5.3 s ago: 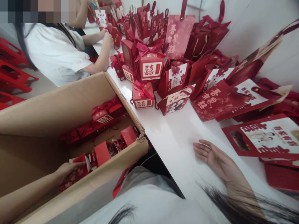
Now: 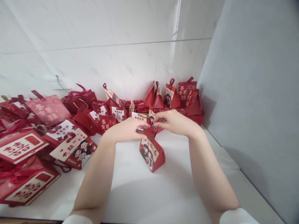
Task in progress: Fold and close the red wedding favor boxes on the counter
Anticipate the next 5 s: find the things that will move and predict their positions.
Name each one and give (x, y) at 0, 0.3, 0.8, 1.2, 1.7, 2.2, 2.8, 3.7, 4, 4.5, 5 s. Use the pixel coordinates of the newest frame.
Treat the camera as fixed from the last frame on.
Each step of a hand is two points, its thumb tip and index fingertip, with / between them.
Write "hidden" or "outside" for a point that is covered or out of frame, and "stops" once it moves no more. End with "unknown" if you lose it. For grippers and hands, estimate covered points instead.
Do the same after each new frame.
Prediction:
red wedding favor box with red strap and cream banner: (152, 154) (151, 155) (150, 153) (150, 154) (150, 141) (151, 141) (150, 142) (151, 140) (151, 142) stops
left hand: (147, 137)/(151, 127) (147, 138)/(148, 140) (145, 140)/(148, 142) (146, 141)/(147, 143) (149, 130)/(147, 131) (151, 128)/(145, 132) (149, 130)/(145, 132) (149, 128)/(147, 130) (149, 129)/(146, 132) (148, 131)/(144, 132) (146, 131)/(141, 131)
right hand: (156, 124)/(155, 127) (156, 128)/(150, 131) (162, 132)/(158, 136) (165, 139)/(163, 139) (157, 126)/(150, 125) (154, 129)/(156, 131) (152, 129)/(150, 130) (154, 127)/(155, 129) (155, 128)/(154, 131) (156, 129)/(156, 132) (155, 131)/(155, 132)

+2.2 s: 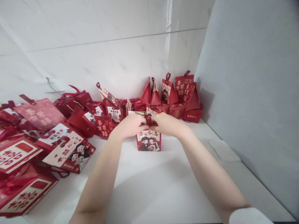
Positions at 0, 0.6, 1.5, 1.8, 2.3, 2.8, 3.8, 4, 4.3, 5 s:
red wedding favor box with red strap and cream banner: (149, 139) (148, 141) (149, 138) (149, 141) (149, 142) (149, 141) (149, 141) (148, 141) (153, 125) (150, 105)
left hand: (148, 126)/(143, 130) (146, 128)/(142, 131) (147, 126)/(144, 129) (146, 128)/(144, 130) (145, 129)/(142, 131) (143, 130)/(138, 130) (143, 132)/(140, 131) (144, 131)/(139, 132) (148, 117)/(149, 107) (134, 96)/(143, 99)
right hand: (152, 127)/(154, 129) (150, 127)/(148, 128) (151, 125)/(153, 127) (152, 126)/(151, 129) (154, 127)/(154, 130) (153, 129)/(153, 130) (150, 129)/(152, 128) (147, 129)/(152, 129) (154, 108)/(161, 113) (164, 93)/(154, 96)

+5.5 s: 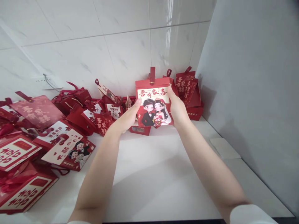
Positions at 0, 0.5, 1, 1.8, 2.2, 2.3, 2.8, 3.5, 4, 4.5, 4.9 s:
red wedding favor box with red strap and cream banner: (154, 103) (161, 109) (159, 130) (168, 126) (165, 129) (164, 129) (164, 128) (164, 129) (164, 136) (163, 136) (170, 142)
left hand: (139, 99)/(147, 103) (152, 114)/(154, 111) (149, 128)/(153, 127) (149, 137)/(165, 133) (165, 146)/(159, 125) (164, 144)/(159, 125) (165, 152)/(155, 125) (159, 144)/(148, 124) (155, 137)/(149, 122) (153, 134)/(148, 122) (159, 144)/(157, 126)
right hand: (168, 86)/(157, 91) (173, 87)/(163, 96) (171, 125)/(167, 124) (181, 123)/(168, 124) (179, 124)/(169, 120) (172, 131)/(164, 123) (167, 141)/(162, 131) (173, 126)/(166, 126) (172, 128)/(164, 130) (168, 131)/(166, 129) (180, 130)/(189, 114)

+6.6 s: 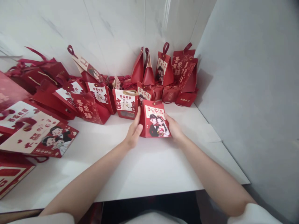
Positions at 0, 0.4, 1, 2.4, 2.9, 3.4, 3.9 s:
red wedding favor box with red strap and cream banner: (155, 119) (167, 134) (146, 110) (153, 120) stops
left hand: (142, 126)/(138, 107) (161, 157)/(159, 124) unknown

